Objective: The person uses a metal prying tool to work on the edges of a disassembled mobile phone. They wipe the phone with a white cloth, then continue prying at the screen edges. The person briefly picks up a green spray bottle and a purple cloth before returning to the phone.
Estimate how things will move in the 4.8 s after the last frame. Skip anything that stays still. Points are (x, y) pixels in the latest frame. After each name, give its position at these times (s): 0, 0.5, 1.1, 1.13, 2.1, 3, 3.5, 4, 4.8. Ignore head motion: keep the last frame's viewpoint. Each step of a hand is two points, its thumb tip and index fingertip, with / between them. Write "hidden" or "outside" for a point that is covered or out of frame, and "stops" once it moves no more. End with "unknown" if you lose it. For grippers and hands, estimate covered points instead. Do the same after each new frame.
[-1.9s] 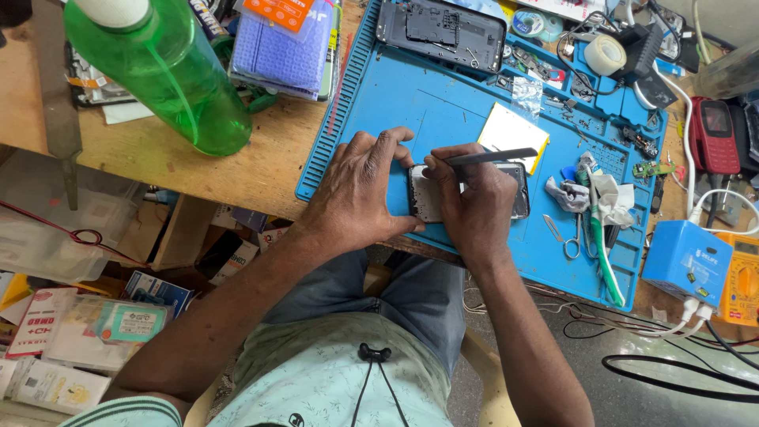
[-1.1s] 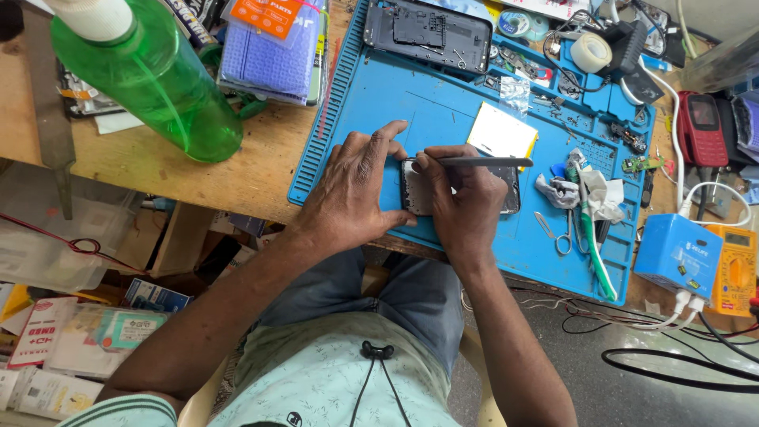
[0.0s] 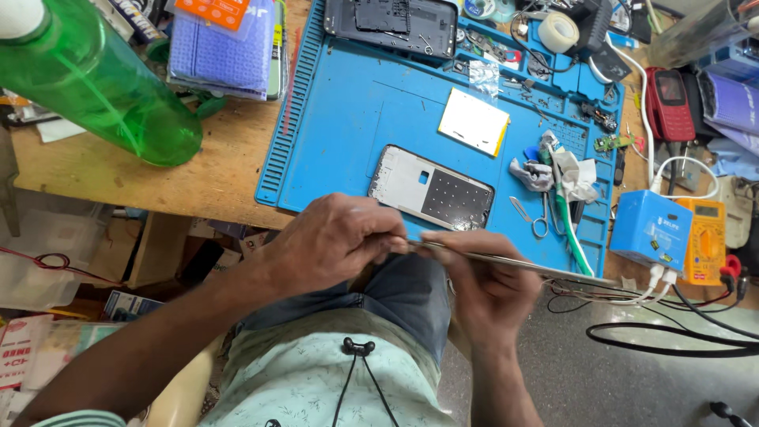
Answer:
silver and black phone chassis: (432, 191) (428, 199) (415, 214) (415, 213) (409, 217) (383, 224) (402, 220) stops
long metal tweezers: (504, 261) (551, 242) (428, 263) (434, 262) (422, 260) (447, 191) (418, 206) (418, 205) (488, 182)
left hand: (402, 248)/(400, 236) (381, 223)/(397, 136) (382, 273)/(376, 187) (382, 273)/(376, 187) (380, 275)/(373, 175) (377, 271)/(364, 175) stops
right hand: (445, 246)/(454, 235) (501, 223)/(514, 209) (405, 226)/(413, 220) (412, 222)/(419, 215) (398, 225)/(405, 216) (394, 192)/(402, 189) (386, 199)/(387, 196) (396, 198)/(391, 194) (437, 176)/(438, 175)

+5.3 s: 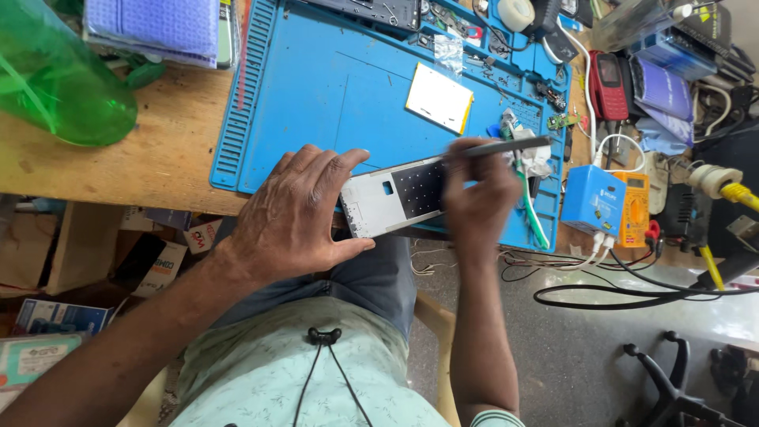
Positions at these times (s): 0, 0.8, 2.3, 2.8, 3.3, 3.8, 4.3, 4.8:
silver and black phone chassis: (401, 196) (399, 197) (453, 159) stops
long metal tweezers: (498, 148) (509, 163) (508, 223) (513, 229) (511, 229) (511, 220) (515, 220) (518, 211)
left hand: (364, 248)/(362, 151) (365, 249)/(358, 172) (452, 206)/(467, 102) (447, 207)/(461, 101) (448, 207)/(456, 105) (448, 208)/(462, 101) (449, 210)/(459, 101) (447, 206)/(456, 98)
right hand: (447, 150)/(448, 148) (461, 159)/(469, 159) (462, 181)/(467, 181) (463, 184)/(466, 185) (465, 185)/(468, 188) (465, 182)/(469, 181) (468, 176)/(470, 179) (466, 173)/(468, 176)

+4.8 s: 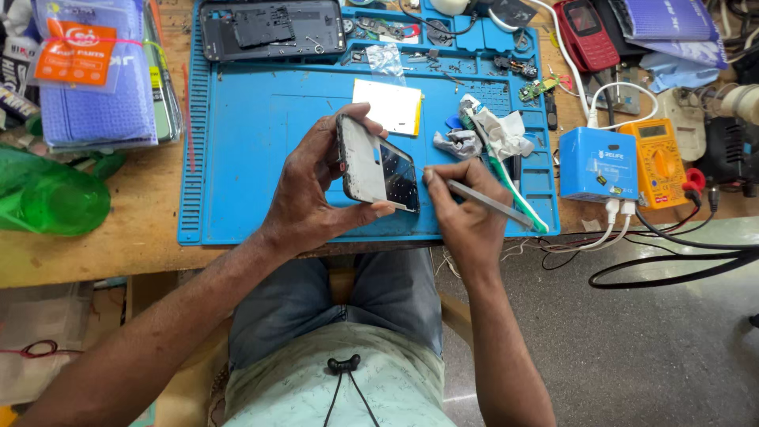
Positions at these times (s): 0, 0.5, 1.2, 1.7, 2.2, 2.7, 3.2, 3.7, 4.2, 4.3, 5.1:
silver and black phone chassis: (379, 168) (300, 171) (310, 173) (312, 176) (311, 173) (310, 183) (290, 148) (308, 137) (306, 135) (309, 138) (303, 158)
long metal tweezers: (480, 198) (497, 199) (487, 168) stops
crumpled white cloth: (506, 133) (506, 133) (546, 99) (365, 148) (366, 151) (185, 111) (222, 180) (269, 196) (308, 166) (316, 133) (367, 187)
left hand: (393, 213)/(368, 109) (295, 211)/(268, 123) (311, 215)/(280, 127) (315, 216)/(289, 128) (307, 204)/(277, 116) (300, 198)/(283, 119) (163, 138)/(262, 99) (217, 135)/(253, 104) (247, 142)/(263, 111) (253, 143)/(269, 114) (285, 188)/(241, 115)
right hand: (430, 172)/(434, 174) (459, 187)/(457, 200) (529, 110)/(526, 106) (375, 156)/(379, 155) (376, 155)/(373, 145) (204, 105)/(201, 93) (269, 208)/(230, 194) (301, 201)/(286, 190) (330, 167)/(307, 142) (339, 157)/(320, 125) (378, 194)/(373, 180)

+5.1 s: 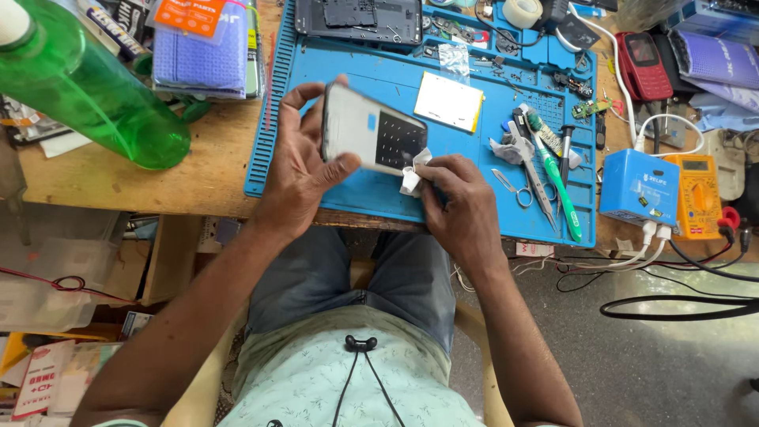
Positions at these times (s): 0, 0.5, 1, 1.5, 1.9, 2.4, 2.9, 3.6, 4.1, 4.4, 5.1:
silver and black phone chassis: (374, 133) (368, 155) (362, 159) (366, 158) (364, 154) (367, 157) (365, 154) (484, 203) (601, 189) (611, 234) (585, 251)
crumpled white cloth: (415, 173) (433, 169) (417, 151) (480, 166) (424, 167) (410, 180) (436, 169) (396, 168) hidden hidden hidden
left hand: (354, 157)/(323, 85) (389, 206)/(365, 120) (393, 201)/(358, 125) (389, 200)/(360, 126) (389, 197)/(359, 120) (390, 200)/(365, 122) (387, 199)/(362, 119) (389, 288)/(383, 154) (347, 310)/(367, 297) (350, 289)/(357, 287) (334, 316)/(339, 317)
right hand: (422, 182)/(420, 168) (445, 175)/(445, 168) (420, 163)/(431, 174) (487, 176)/(489, 173) (437, 195)/(424, 174) (419, 195)/(419, 181) (440, 183)/(440, 176) (456, 242)/(504, 149) (520, 193)/(586, 151) (628, 212)/(571, 198) (569, 220)/(550, 211)

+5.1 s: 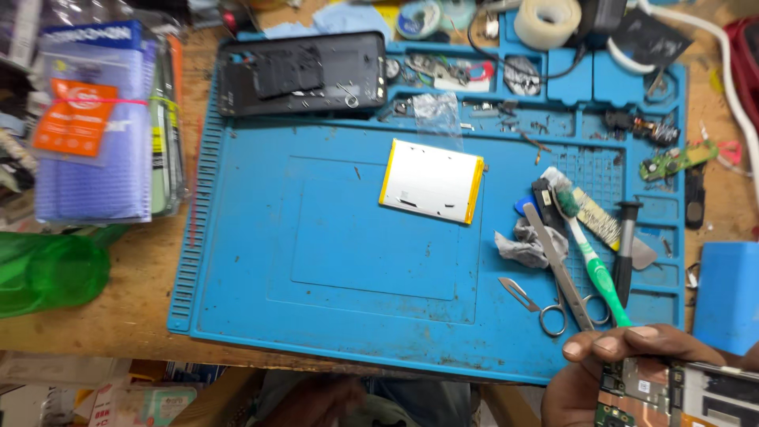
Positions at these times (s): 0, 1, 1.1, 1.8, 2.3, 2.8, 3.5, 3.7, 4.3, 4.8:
silver and black phone chassis: (694, 397) (309, 325) (321, 305) (324, 310) (331, 310) (329, 298) (252, 408) (289, 344) (312, 346) (313, 350)
long metal tweezers: (560, 270) (560, 270) (580, 310) (705, 389) outside outside (414, 409) (507, 413) (470, 380) (469, 369)
left hand: (346, 399)/(354, 396) (283, 416)/(279, 269) (308, 378)/(292, 255) (277, 354)/(264, 234) outside (283, 359)/(307, 280) (396, 406)/(379, 264) (281, 415)/(265, 297) (322, 417)/(271, 304) (329, 420)/(271, 306)
right hand: (666, 345)/(633, 324) (514, 331)/(547, 285) (593, 326)/(611, 302) (578, 404)/(620, 375) outside (548, 413)/(564, 406) (372, 412)/(375, 388) (431, 378)/(436, 359) (410, 334)/(414, 317) (408, 329)/(410, 311)

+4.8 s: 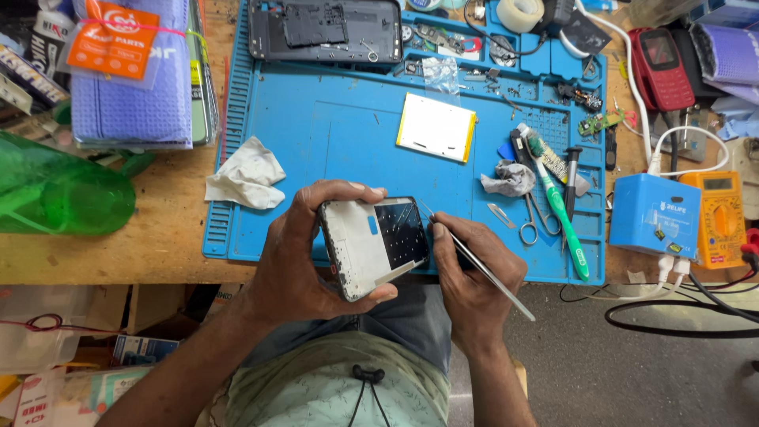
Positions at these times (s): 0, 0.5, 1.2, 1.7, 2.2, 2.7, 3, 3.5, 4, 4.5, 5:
silver and black phone chassis: (375, 243) (374, 242) (365, 220) (338, 198) (350, 154) (349, 155) (355, 156) (362, 159) (361, 156) (339, 162) (342, 167)
long metal tweezers: (480, 266) (475, 268) (476, 264) (512, 235) (460, 233) (451, 237) (455, 225) (450, 181) (442, 157) (453, 245) (438, 271)
left hand: (394, 297)/(355, 194) (393, 290)/(354, 188) (377, 265)/(340, 169) (312, 194)/(329, 131) (309, 110)/(370, 135) (310, 113)/(372, 140) (320, 117)/(376, 142) (326, 122)/(380, 147) (325, 118)/(384, 144) (290, 127)/(353, 137) (298, 147)/(355, 143)
right hand: (439, 231)/(441, 217) (431, 231)/(436, 216) (438, 232)/(440, 215) (451, 221)/(452, 205) (407, 224)/(405, 215) (399, 226)/(398, 219) (400, 220)/(398, 215) (397, 193)/(400, 202) (400, 178)/(398, 193) (402, 230)/(400, 215) (388, 238)/(388, 228)

